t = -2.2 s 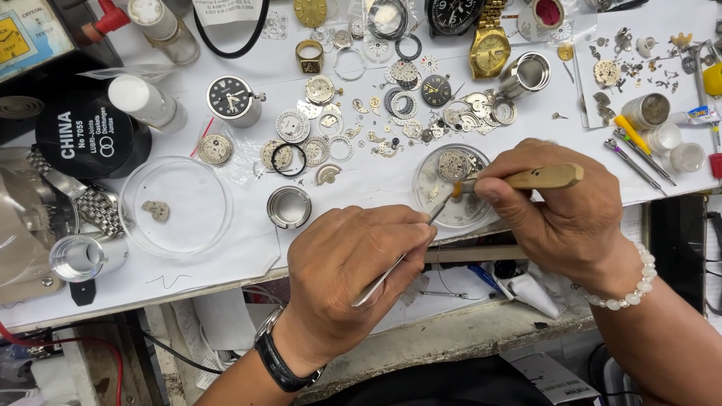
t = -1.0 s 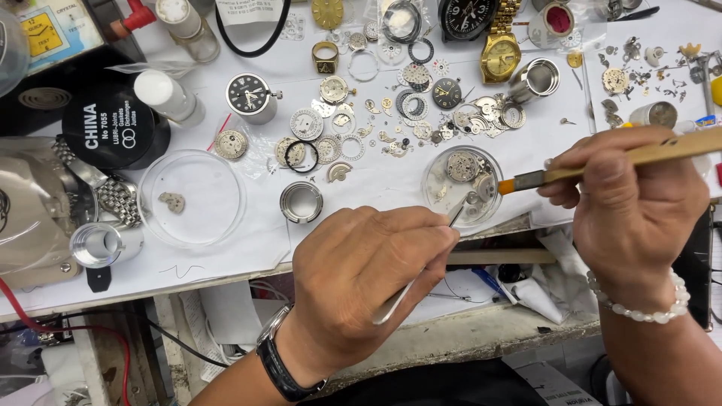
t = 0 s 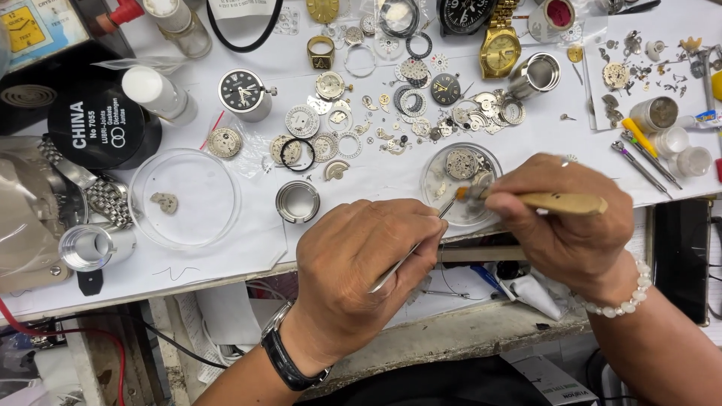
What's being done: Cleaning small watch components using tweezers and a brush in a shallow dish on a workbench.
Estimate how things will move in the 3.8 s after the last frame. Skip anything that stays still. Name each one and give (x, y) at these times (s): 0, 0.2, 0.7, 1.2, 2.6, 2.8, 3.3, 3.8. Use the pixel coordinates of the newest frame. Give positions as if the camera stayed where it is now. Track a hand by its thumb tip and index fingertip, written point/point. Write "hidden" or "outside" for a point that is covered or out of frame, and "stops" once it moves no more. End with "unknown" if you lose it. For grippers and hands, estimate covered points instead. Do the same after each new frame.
metal tweezers: (412, 248) (412, 249) (412, 249) (415, 247) (422, 247) (413, 260) (421, 267) (423, 256)
wooden-handled brush with orange bristles: (530, 200) (530, 199) (523, 181) (522, 187) (664, 205) (649, 222) (638, 236) (636, 244)
left hand: (432, 230)/(434, 228) (432, 230)/(435, 229) (431, 228)/(434, 227) (434, 227)/(437, 227) (449, 234)/(441, 231) (438, 244)/(425, 239) (443, 252)/(434, 245) (442, 250)/(434, 239)
right hand: (491, 206)/(498, 202) (492, 203)/(499, 197) (490, 194)/(494, 183) (493, 194)/(493, 190) (638, 205)/(609, 188) (624, 220)/(605, 197) (603, 233)/(590, 212) (605, 246)/(587, 219)

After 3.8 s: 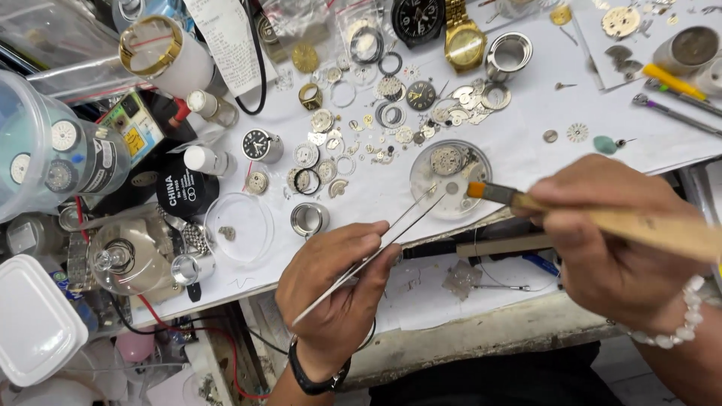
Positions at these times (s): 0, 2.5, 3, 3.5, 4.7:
metal tweezers: (370, 255) (187, 347) (196, 327) (217, 346) (394, 258)
wooden-handled brush with orange bristles: (598, 218) hidden hidden hidden (494, 165)
small flat metal watch bridge plate: (227, 232) (227, 232) (219, 232) (240, 234) (440, 193)
left hand: (394, 248)/(372, 240) (205, 329)/(165, 335) (203, 318)/(190, 309) (229, 357)/(220, 341) (400, 258)/(405, 246)

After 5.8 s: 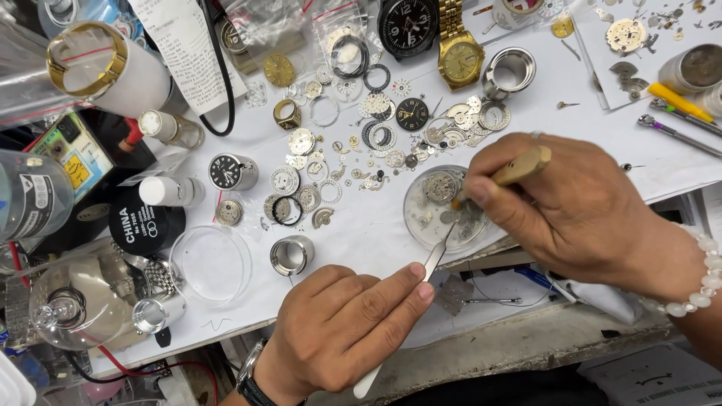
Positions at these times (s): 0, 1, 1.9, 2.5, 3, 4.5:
metal tweezers: (411, 300) (414, 295) (426, 301) (428, 290) (417, 295) (406, 294)
wooden-handled brush with orange bristles: (502, 178) (505, 198) (617, 174) (523, 193) (510, 204) (513, 192)
small flat metal watch bridge plate: (450, 217) (457, 214) (475, 217) hidden hidden hidden
left hand: (413, 299)/(424, 286) (415, 294)/(425, 285) (414, 321)/(429, 314) (427, 301)/(435, 292) (421, 297)/(426, 290) (411, 291)/(420, 285)
right hand: (477, 197)/(478, 183) (484, 209)/(478, 203) (581, 173)/(547, 166) (498, 203)/(488, 200) (492, 210)/(483, 208) (488, 205)/(481, 197)

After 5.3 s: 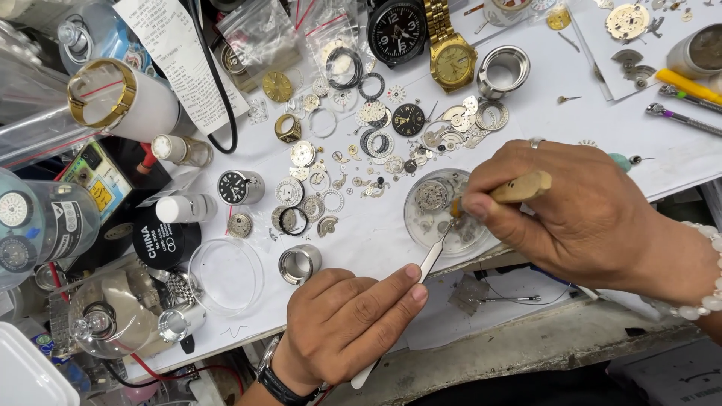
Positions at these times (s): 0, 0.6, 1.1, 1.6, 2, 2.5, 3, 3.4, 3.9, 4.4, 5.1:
metal tweezers: (408, 298) (407, 300) (410, 296) (407, 297) (413, 301) (413, 297) (412, 296) (410, 299) (408, 305) (408, 304) (374, 267)
wooden-handled brush with orange bristles: (502, 194) (497, 198) (497, 203) (509, 208) (512, 192) (505, 204) (506, 203) (498, 204) (499, 198) (509, 192) (588, 171)
left hand: (415, 294)/(418, 289) (411, 298)/(416, 293) (415, 294)/(419, 290) (409, 297)/(415, 290) (420, 296)/(421, 294) (420, 292)/(419, 292) (416, 295)/(420, 293) (417, 296)/(419, 295) (415, 299)/(417, 298) (412, 301)/(415, 304) (403, 265)/(387, 243)
right hand: (478, 217)/(477, 205) (477, 211)/(470, 204) (469, 215)/(471, 209) (482, 216)/(481, 214) (486, 203)/(484, 202) (479, 213)/(478, 212) (476, 222)/(479, 216) (478, 220)/(481, 212) (477, 214)/(477, 206) (484, 211)/(479, 201) (557, 177)/(535, 189)

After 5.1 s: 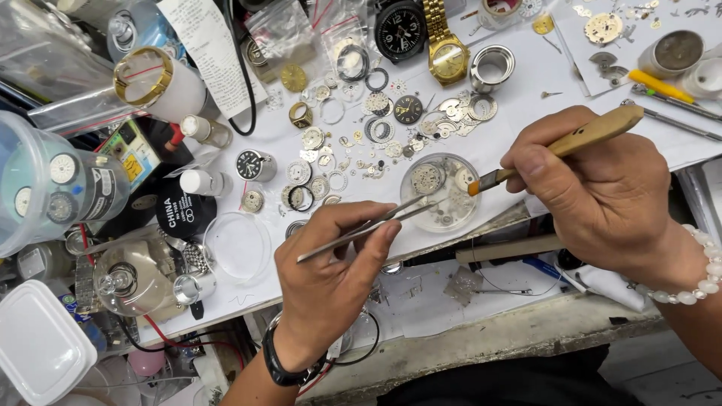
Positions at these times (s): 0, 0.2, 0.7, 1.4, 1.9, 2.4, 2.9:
metal tweezers: (368, 230) (377, 251) (390, 249) (381, 250) (380, 255) (374, 258) (374, 259)
wooden-handled brush with orange bristles: (555, 150) (556, 156) (538, 169) (498, 190) (495, 197) (487, 194) (494, 185)
left hand: (394, 229)/(380, 210) (405, 245)/(390, 230) (411, 242)/(401, 233) (405, 239)/(394, 235) (404, 236)/(391, 237) (395, 237)/(385, 245) (394, 237)/(383, 247)
right hand: (528, 154)/(513, 168) (527, 159)/(515, 168) (508, 172)/(504, 176) (474, 196)/(475, 192) (473, 204)/(473, 203) (467, 205)/(468, 197) (471, 199)/(473, 195)

